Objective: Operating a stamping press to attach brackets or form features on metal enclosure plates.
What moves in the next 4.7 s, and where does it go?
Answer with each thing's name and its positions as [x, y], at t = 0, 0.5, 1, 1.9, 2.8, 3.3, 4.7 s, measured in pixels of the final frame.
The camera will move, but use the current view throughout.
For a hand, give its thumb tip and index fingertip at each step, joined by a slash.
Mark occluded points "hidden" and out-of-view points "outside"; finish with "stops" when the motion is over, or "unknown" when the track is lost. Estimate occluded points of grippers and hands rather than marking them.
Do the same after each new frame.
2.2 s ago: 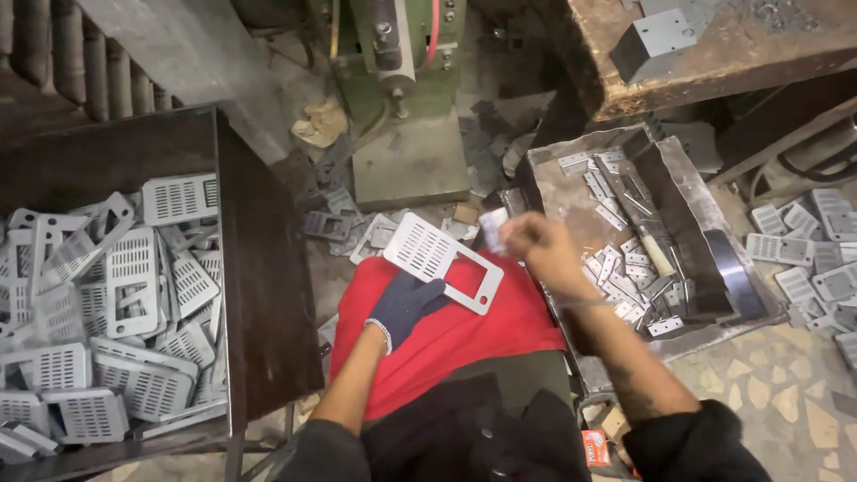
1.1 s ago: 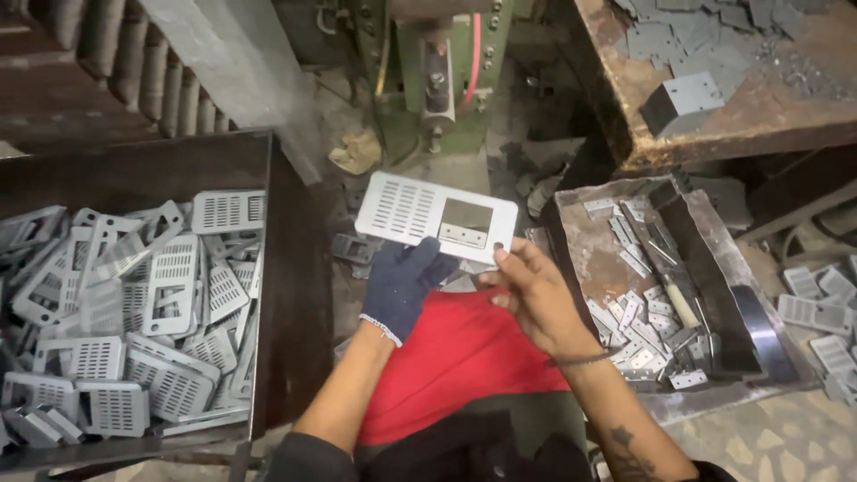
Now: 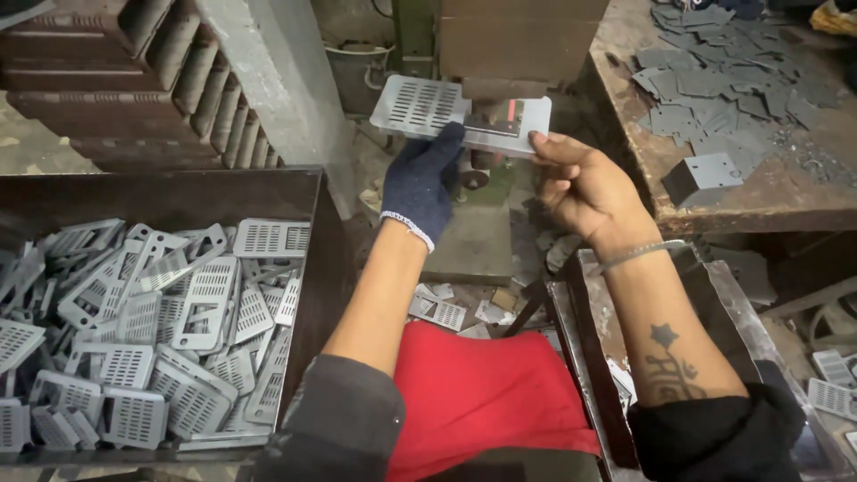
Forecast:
slotted metal enclosure plate: [461, 118] [457, 120] [471, 123] [439, 114] [428, 290] [421, 387] [519, 238]
small metal hinge bracket: [490, 130] [494, 131] [506, 129] hidden hidden hidden [490, 245]
square gray metal cover plate: [714, 170] [714, 170] [714, 170] [714, 170] [720, 165] [709, 149] [516, 263]
left hand: [456, 128]/[455, 122] [429, 144]/[437, 137] [425, 121]/[432, 119] [393, 114]/[399, 121] [404, 264]/[415, 254] [399, 399]/[399, 383] [482, 268]/[489, 256]
right hand: [543, 138]/[544, 136] [541, 136]/[540, 137] [555, 135]/[558, 138] [526, 130]/[526, 136] [694, 180]/[753, 162] [689, 168]/[745, 150] [546, 252]/[544, 241]

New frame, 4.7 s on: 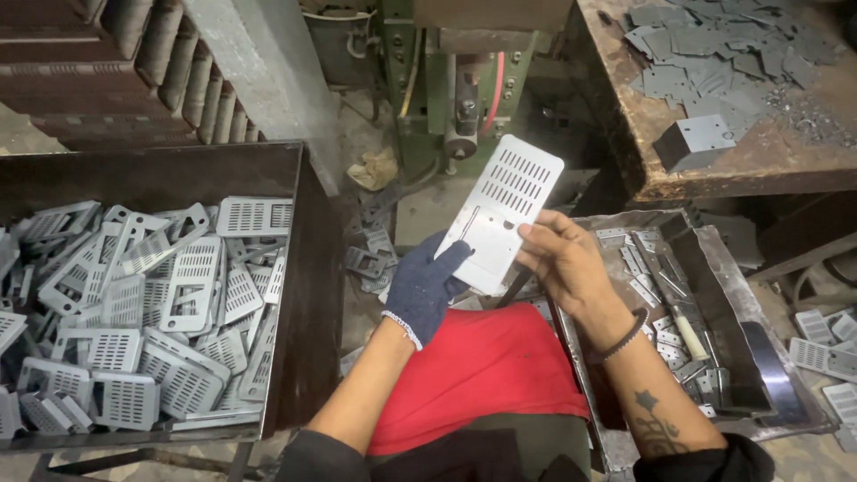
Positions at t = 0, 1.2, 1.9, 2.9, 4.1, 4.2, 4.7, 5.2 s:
slotted metal enclosure plate: [499, 214] [500, 211] [503, 208] [485, 99] [477, 108] [475, 108] [478, 105] [487, 99]
small metal hinge bracket: [470, 222] [469, 220] [471, 219] [452, 111] [452, 112] [450, 113] hidden hidden
square gray metal cover plate: [493, 241] [491, 239] [493, 237] [482, 120] [483, 115] [481, 116] [487, 110] [492, 106]
left hand: [461, 247]/[469, 234] [465, 246]/[468, 228] [467, 243]/[473, 226] [451, 134]/[451, 128] [458, 144]/[436, 111] [456, 145]/[433, 112] [457, 131]/[437, 98] [462, 132]/[446, 103]
right hand: [527, 228]/[526, 217] [529, 224]/[527, 212] [531, 220]/[529, 207] [522, 96]/[513, 94] [526, 91]/[535, 84] [525, 89]/[532, 84] [529, 72]/[538, 72] [540, 71]/[549, 74]

